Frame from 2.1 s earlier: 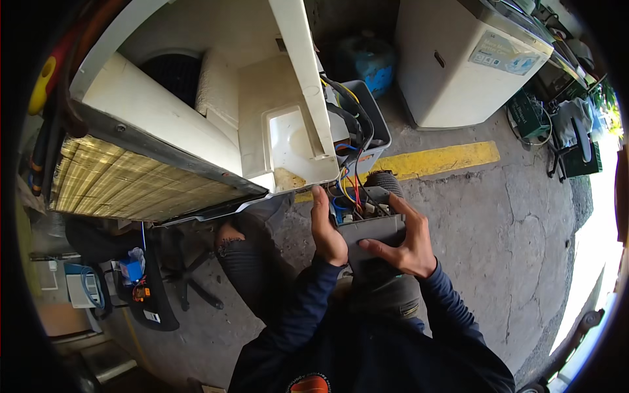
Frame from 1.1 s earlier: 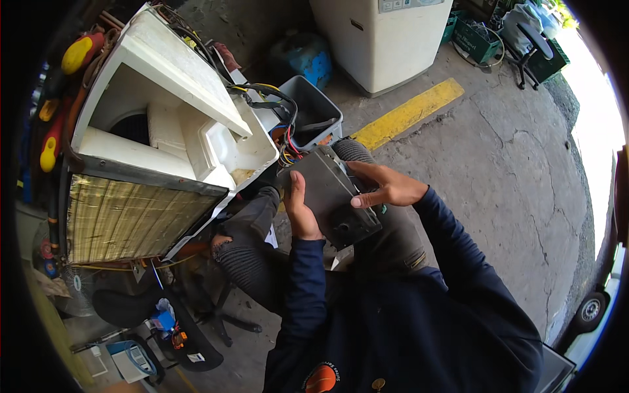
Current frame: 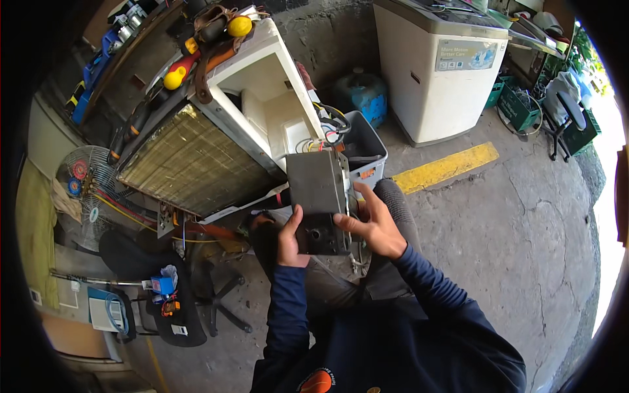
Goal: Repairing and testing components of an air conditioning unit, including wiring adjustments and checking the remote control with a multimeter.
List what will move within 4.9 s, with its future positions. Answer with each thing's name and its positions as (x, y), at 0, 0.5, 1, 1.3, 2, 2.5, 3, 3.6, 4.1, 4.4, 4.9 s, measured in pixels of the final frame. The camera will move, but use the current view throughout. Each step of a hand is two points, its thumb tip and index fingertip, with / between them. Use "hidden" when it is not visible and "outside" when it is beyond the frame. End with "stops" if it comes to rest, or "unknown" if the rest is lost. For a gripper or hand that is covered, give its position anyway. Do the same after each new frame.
gray metal control box with capacitor: (319, 201) (315, 224) (321, 241) (321, 220) (334, 198) (334, 203) (331, 191) (327, 189) (322, 185) (318, 176) (312, 176)
black sleeved wire harness: (341, 118) (341, 118) (325, 120) (322, 110) (334, 116) stops
left hand: (295, 209)/(311, 199) (286, 235)/(301, 222) (285, 254)/(291, 235) (304, 237)/(302, 216) (323, 210)/(308, 186) (323, 226)/(321, 207) (310, 205)/(314, 193) (304, 198)/(309, 193) (296, 183)/(302, 180) (290, 170)/(300, 166) (295, 192)/(310, 187)
right hand: (338, 220)/(347, 187) (329, 242)/(342, 194) (335, 153)/(329, 136) (330, 144)/(323, 136) (348, 163)/(328, 140) (346, 165)/(326, 134) (338, 151)/(327, 125) (349, 152)/(353, 136) (343, 166)/(342, 188) (337, 149)/(339, 174) (340, 169)/(344, 186)

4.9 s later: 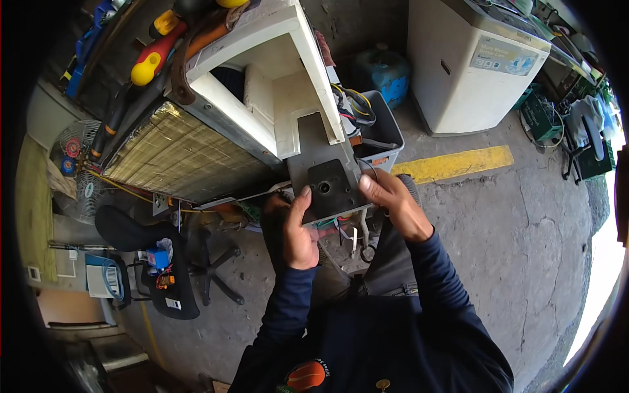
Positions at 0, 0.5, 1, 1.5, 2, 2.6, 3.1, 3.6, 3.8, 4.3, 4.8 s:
gray metal control box with capacitor: (325, 175) (318, 165) (322, 168) (319, 159) (313, 169) (311, 156) (310, 150) (315, 139) (312, 136) (309, 140) (307, 140)
thin black sensor wire: hidden hidden (366, 158) (346, 124) stops
left hand: (304, 192)/(321, 185) (287, 177)/(308, 175) (308, 207)/(298, 204) (303, 195)/(299, 195) (301, 202)/(298, 201) (300, 185)/(285, 204) (301, 184)/(285, 201) (324, 153)/(308, 155) (326, 151)/(312, 150) (317, 154)/(282, 146) (303, 156)/(281, 151)
right hand: (359, 173)/(359, 190) (346, 166)/(348, 172) (357, 185)/(361, 163) (344, 199)/(364, 165) (341, 194)/(352, 169) (340, 180)/(351, 157) (340, 176)/(351, 156) (352, 170)/(371, 150) (347, 173)/(361, 152) (344, 171)/(350, 157) (346, 174)/(348, 163)

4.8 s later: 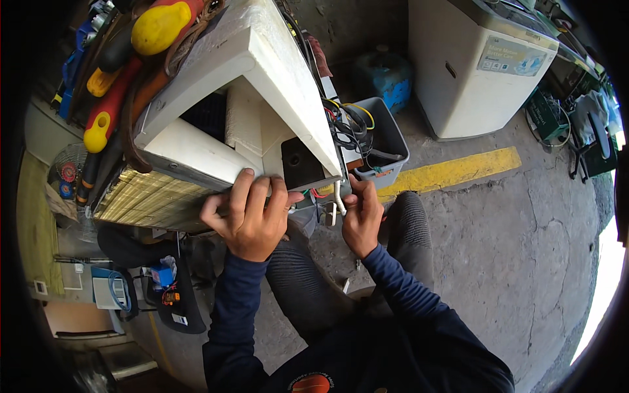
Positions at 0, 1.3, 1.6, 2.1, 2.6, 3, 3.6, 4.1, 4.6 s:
gray metal control box with capacitor: (303, 167) (317, 157) stops
black sleeved wire harness: (356, 126) (356, 126) (356, 126) (356, 126) (356, 126) (346, 137) (358, 122) (360, 125) (350, 80)
left hand: (299, 186)/(274, 182) (336, 306)/(328, 297) (340, 296)/(334, 283) (326, 249)/(316, 227) (312, 235)/(295, 225) (310, 238)/(295, 224) (314, 230)/(301, 213) (322, 231)/(304, 212) (312, 232)/(294, 214)
right hand: (348, 197)/(350, 186) (450, 273)/(448, 270) (451, 276)/(448, 274) (467, 245)/(466, 243) (357, 145)/(357, 106) (346, 157)/(333, 113) (372, 130)/(368, 115) (360, 133)/(362, 123) (355, 90)/(358, 92)

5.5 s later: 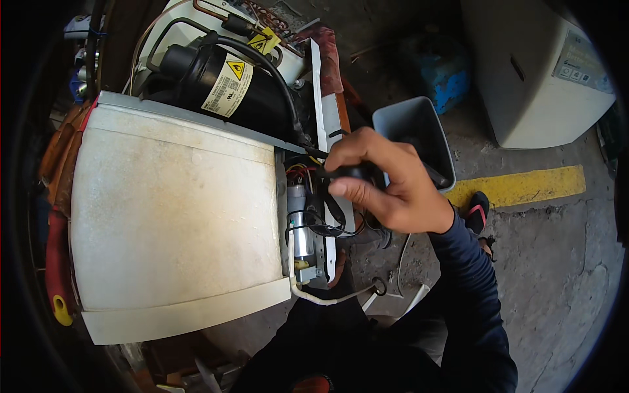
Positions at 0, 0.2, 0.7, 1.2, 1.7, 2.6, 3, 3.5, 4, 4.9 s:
black sleeved wire harness: (352, 173) (344, 136) (361, 190) (362, 195) (357, 192) stops
yellow ground wire: (370, 169) (370, 169) (370, 169) (349, 164) (376, 156) (386, 165) stops
thin black sensor wire: (329, 230) (329, 230) (329, 230) (329, 230) (329, 230) (331, 230) (316, 223) (289, 210) (308, 196) (307, 181)
white power cord: (314, 300) (314, 300) (314, 300) (314, 300) (314, 300) (314, 300) (314, 300) (314, 300) (314, 300) (322, 278)
left hand: (339, 250)/(325, 234) (344, 252)/(330, 233) (361, 251)/(345, 227) (365, 249)/(352, 225) (366, 250)/(353, 228) (364, 242)/(355, 219) (366, 212)/(345, 197) (294, 231)/(289, 231) (330, 267)/(332, 253) (307, 274)/(300, 242)
right hand: (332, 198)/(337, 174) (342, 142)/(353, 126) (359, 185)/(365, 177) (364, 163)/(354, 148) (401, 151)/(394, 132) (365, 246)/(370, 239) (337, 233)/(347, 219) (303, 224)/(313, 213) (303, 214)/(309, 213) (305, 188)/(299, 194)

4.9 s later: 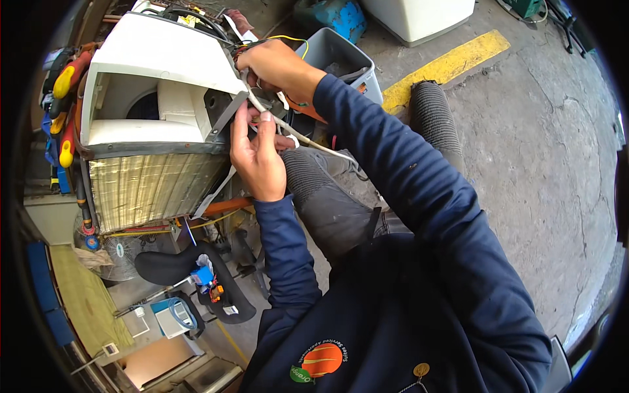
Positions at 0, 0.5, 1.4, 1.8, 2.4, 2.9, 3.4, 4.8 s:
thin black sensor wire: (242, 61) hidden hidden hidden (221, 105) (235, 98) (263, 69) hidden
white power cord: (280, 123) (277, 119) (282, 115) (274, 122) (251, 140) (263, 138) (283, 119) (287, 90)
left hand: (265, 119)/(251, 101) (283, 133)/(254, 110) (268, 118)/(262, 92) (261, 127)/(257, 94) (259, 138)/(230, 109) (264, 143)/(251, 114) (268, 124)/(269, 116) (295, 105)/(278, 88)
right hand: (241, 62)/(241, 77) (235, 54)/(236, 40) (236, 65)/(229, 51) (251, 64)/(238, 71) (256, 72)/(239, 73) (253, 77)/(244, 66) (260, 73)/(249, 63) (258, 50)/(249, 44)

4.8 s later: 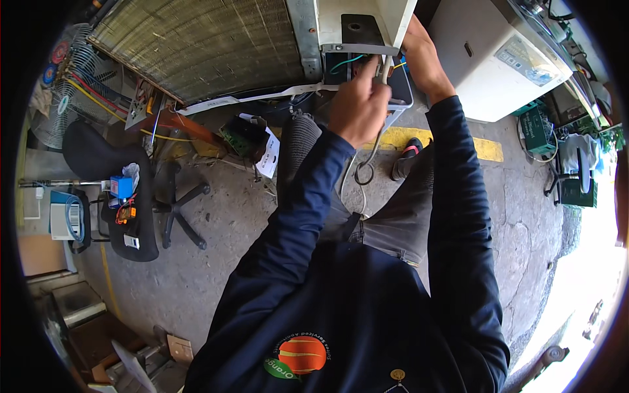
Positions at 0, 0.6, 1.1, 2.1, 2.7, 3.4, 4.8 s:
thin black sensor wire: hidden hidden hidden (380, 31) (376, 25) (368, 23) (368, 23)
white power cord: (384, 74) (385, 74) (386, 74) (383, 88) (365, 84) (353, 64) (372, 87)
left hand: (382, 89)/(379, 66) (374, 79)/(378, 65) (376, 78)/(376, 68) (377, 69)/(383, 59) (360, 62)/(365, 54) (344, 58)/(354, 59) (371, 66)/(365, 65)
right hand: (389, 29)/(382, 18) (391, 42)/(390, 26) (403, 40)/(400, 35) (386, 26)/(380, 26) (381, 29)/(377, 26) (366, 35)/(367, 36) (368, 29)/(366, 24)

